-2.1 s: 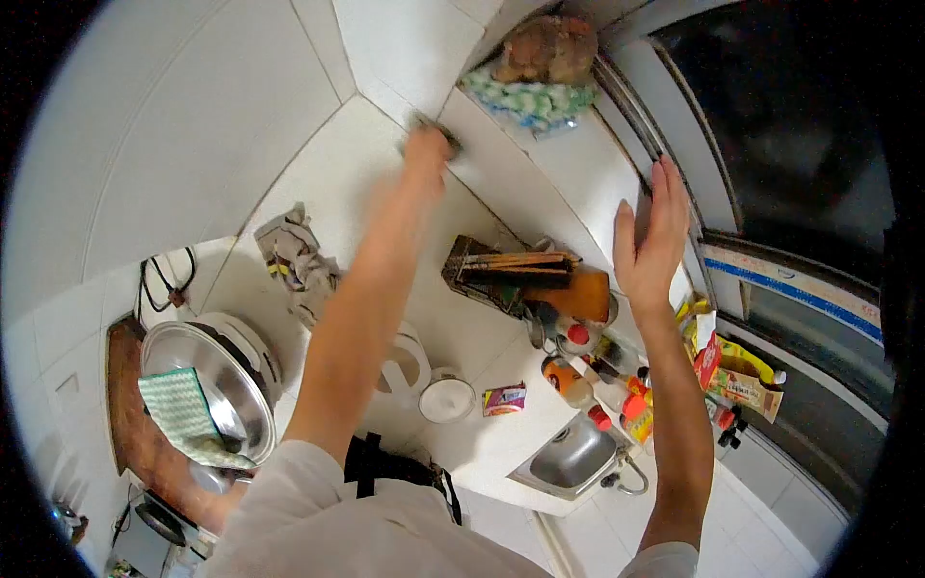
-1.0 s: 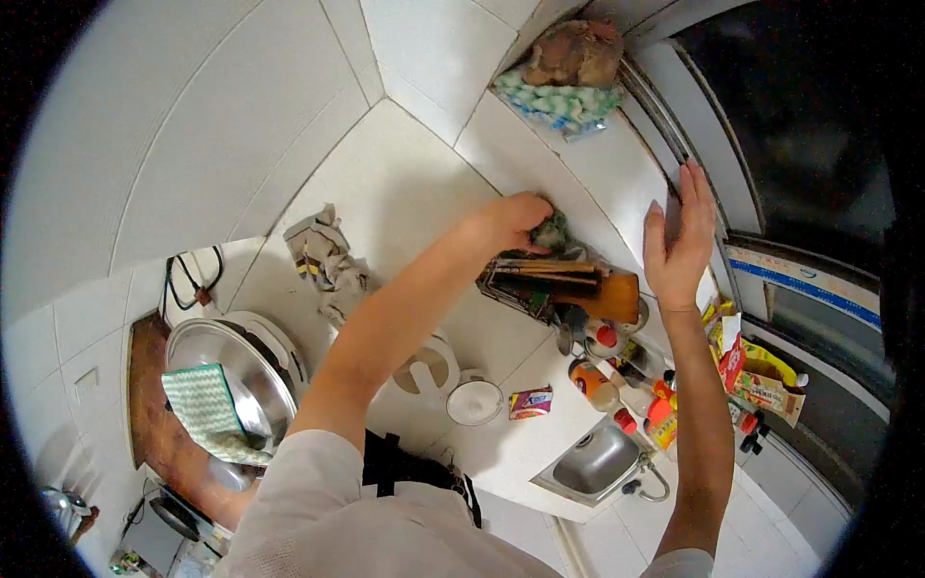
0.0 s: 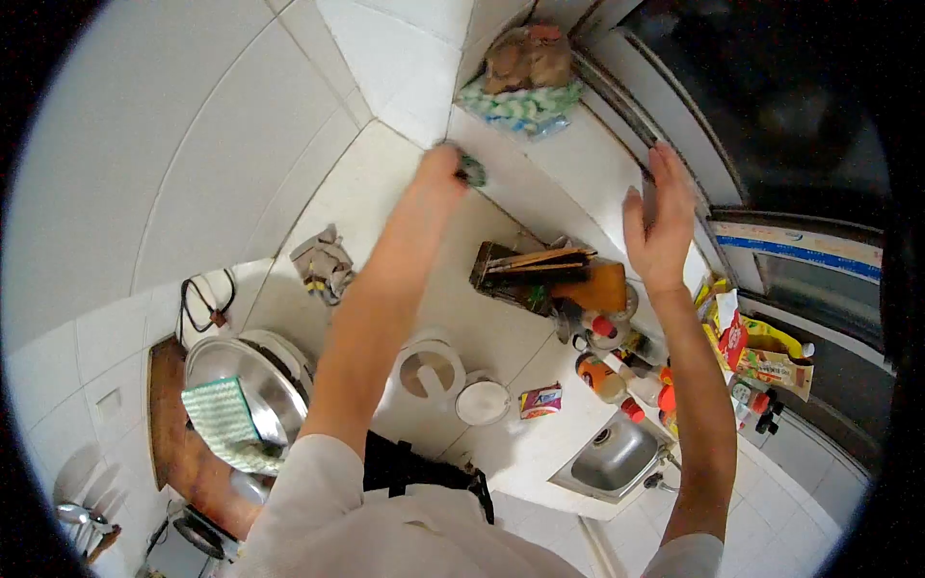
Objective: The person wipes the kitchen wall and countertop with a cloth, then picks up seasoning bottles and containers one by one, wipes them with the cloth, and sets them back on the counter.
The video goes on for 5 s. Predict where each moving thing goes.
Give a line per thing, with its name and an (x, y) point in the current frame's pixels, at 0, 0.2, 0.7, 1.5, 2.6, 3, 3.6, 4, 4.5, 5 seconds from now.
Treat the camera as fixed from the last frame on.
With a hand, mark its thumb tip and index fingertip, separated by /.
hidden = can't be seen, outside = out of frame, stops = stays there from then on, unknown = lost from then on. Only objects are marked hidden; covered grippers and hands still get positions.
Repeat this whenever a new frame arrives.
gray-green wiping cloth: (467, 169) (498, 173) (436, 153) (408, 146) (385, 106) (385, 54) (349, 132) (330, 79) (335, 148) (300, 124)
left hand: (482, 191)/(482, 175) (528, 184)/(523, 165) (446, 147)/(442, 145) (418, 134)/(418, 133) (383, 115)/(398, 118) (378, 83)/(351, 55) (291, 96)/(321, 88) (277, 68)/(292, 56) (272, 81)/(310, 87) (236, 172)/(253, 132)
right hand: (641, 192)/(658, 153) (641, 191)/(656, 151) (642, 186)/(657, 145) (644, 193)/(660, 150) (654, 199)/(664, 154) (659, 201)/(670, 155) stops

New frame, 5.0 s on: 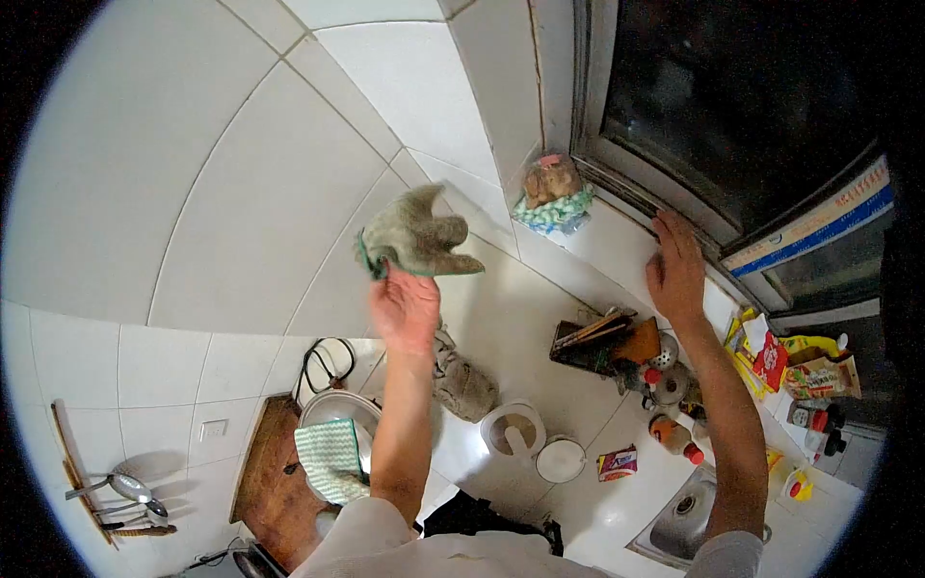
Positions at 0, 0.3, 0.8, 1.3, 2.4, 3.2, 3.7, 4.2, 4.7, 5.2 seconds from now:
gray-green wiping cloth: (416, 238) (421, 232) (429, 118) (457, 198) (421, 140) (419, 97) hidden hidden (500, 46) hidden
left hand: (379, 263)/(390, 242) (437, 223)/(425, 195) (488, 131)/(475, 111) (489, 207)/(479, 182) (465, 137)/(456, 128) (494, 119)/(479, 118) unknown

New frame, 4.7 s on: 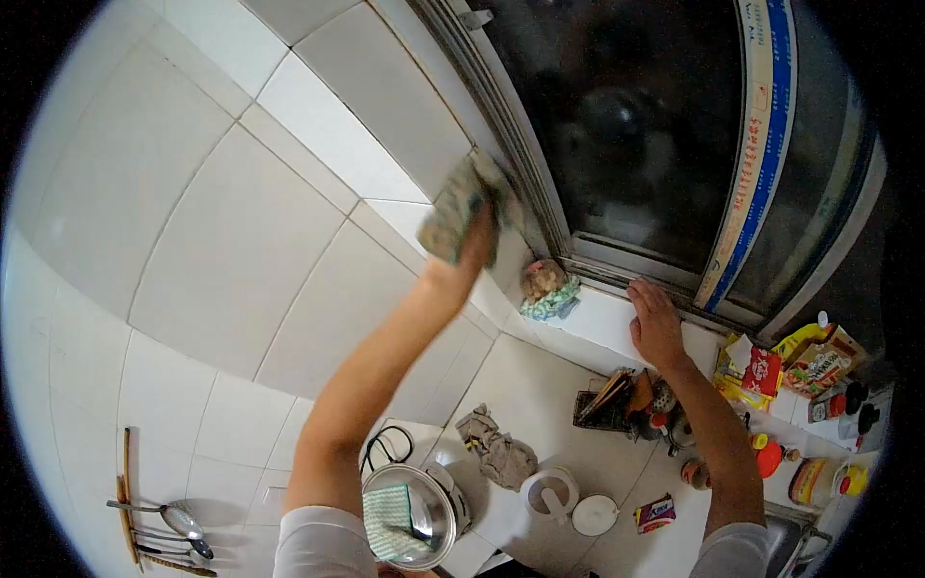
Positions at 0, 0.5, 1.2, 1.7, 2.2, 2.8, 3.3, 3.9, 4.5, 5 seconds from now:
gray-green wiping cloth: (467, 207) (384, 49) (509, 270) (372, 50) (461, 169) (517, 257) outside outside (611, 150) (648, 74)
left hand: (483, 202)/(475, 177) (360, 48)/(354, 26) (522, 266)/(525, 253) (384, 68)/(388, 39) (347, 17)/outside (505, 287)/(514, 266) (318, 28)/(301, 19) outside (639, 166)/(622, 145) (671, 138)/(657, 107)

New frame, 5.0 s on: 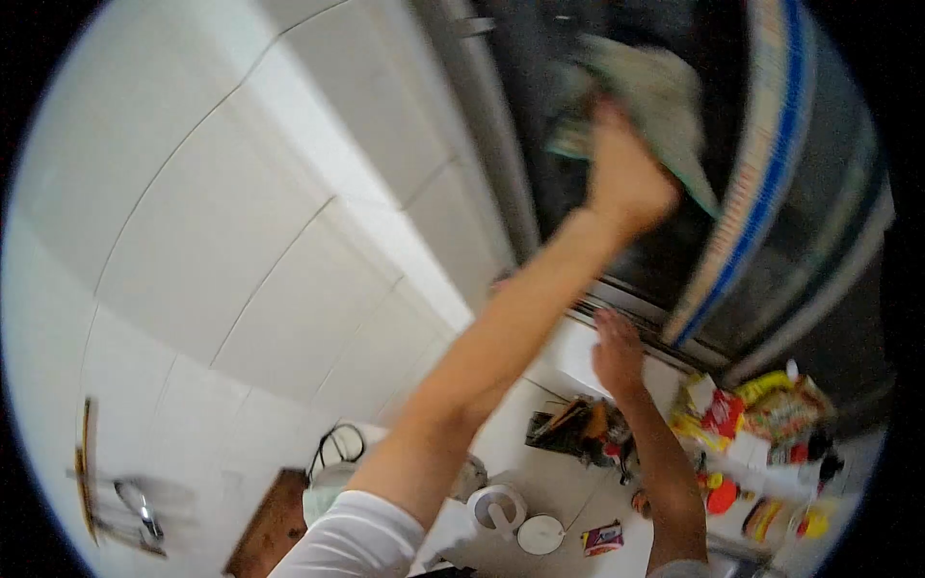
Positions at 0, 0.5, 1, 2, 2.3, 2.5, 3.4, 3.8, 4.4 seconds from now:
gray-green wiping cloth: (643, 104) (380, 303) (255, 61) (370, 204) (93, 129) (141, 148) (69, 205) (306, 371) (65, 190)
left hand: (657, 172)/(647, 139) (425, 292)/(422, 272) (290, 112)/(282, 110) (415, 215)/(402, 199) (170, 98)/(159, 85) (180, 121)/(160, 122) (97, 175)/(75, 159) (309, 367)/(310, 351) (109, 118)/(93, 98)

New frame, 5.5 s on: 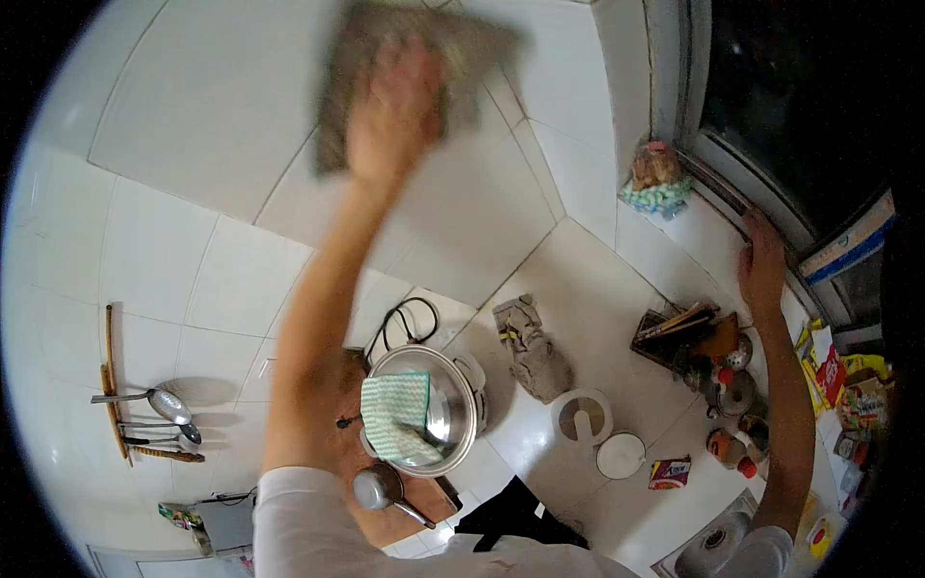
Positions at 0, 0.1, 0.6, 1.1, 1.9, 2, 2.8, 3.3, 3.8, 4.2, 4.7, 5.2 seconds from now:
gray-green wiping cloth: (405, 79) (462, 218) (237, 135) (461, 259) (474, 275) (471, 216) (532, 223) (508, 268) (582, 277) (568, 281) (559, 258) (616, 304)
left hand: (423, 109)/(427, 67) (468, 226)/(472, 197) (309, 146)/(283, 101) (452, 273)/(469, 253) (472, 279)/(488, 261) (461, 228)/(473, 205) (535, 240)/(540, 225) (518, 274)/(526, 266) (562, 301)/(560, 292) (526, 381)/(522, 374) (523, 373)/(519, 355) (522, 373)/(518, 355)
right hand: (755, 248)/(750, 217) (756, 248)/(752, 216) (755, 244)/(749, 213) (755, 245)/(750, 216) (755, 251)/(750, 225) (755, 250)/(751, 225) (749, 253)/(748, 231) (754, 252)/(750, 227) (745, 244)/(747, 214) (717, 243)/(709, 218) (531, 259)/(549, 242) (601, 298)/(628, 290)

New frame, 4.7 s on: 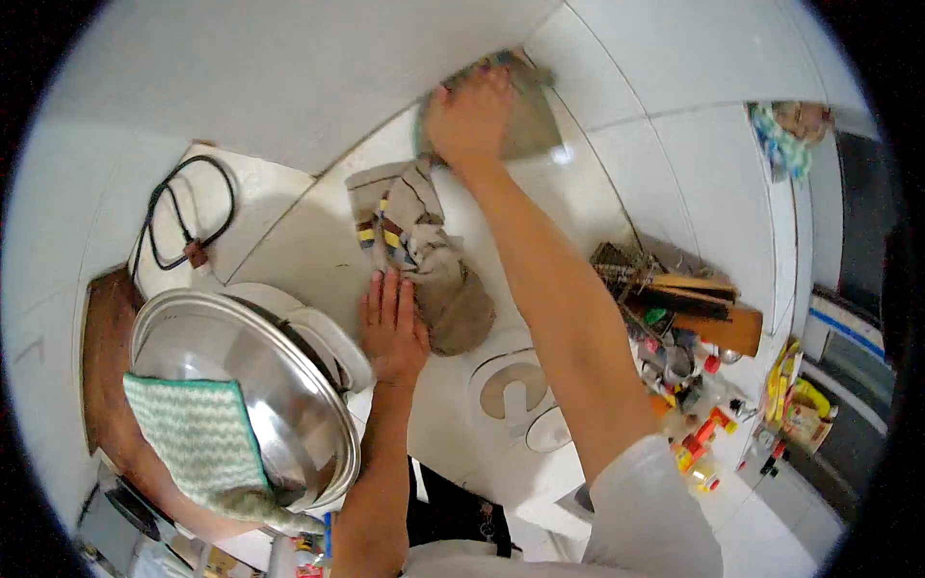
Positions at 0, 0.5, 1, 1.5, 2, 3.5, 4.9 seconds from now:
gray-green wiping cloth: (494, 110) (568, 209) (502, 107) (539, 141) (453, 135) (436, 192) (490, 228)
beige rag with yellow and brown stripes: (422, 257) (422, 257) (422, 257) (422, 257) (422, 257) (407, 319) (403, 313)
left hand: (409, 311)/(405, 279) (410, 313)/(405, 280) (412, 318)/(402, 284) (412, 316)/(403, 280) (411, 316)/(404, 281) (409, 319)/(388, 306) (406, 321)/(386, 307)
right hand: (448, 96)/(490, 78) (561, 198)/(606, 201) (467, 85)/(494, 67) (514, 114)/(551, 107) (433, 174)/(412, 154) (444, 225)/(433, 183) (480, 248)/(493, 202)

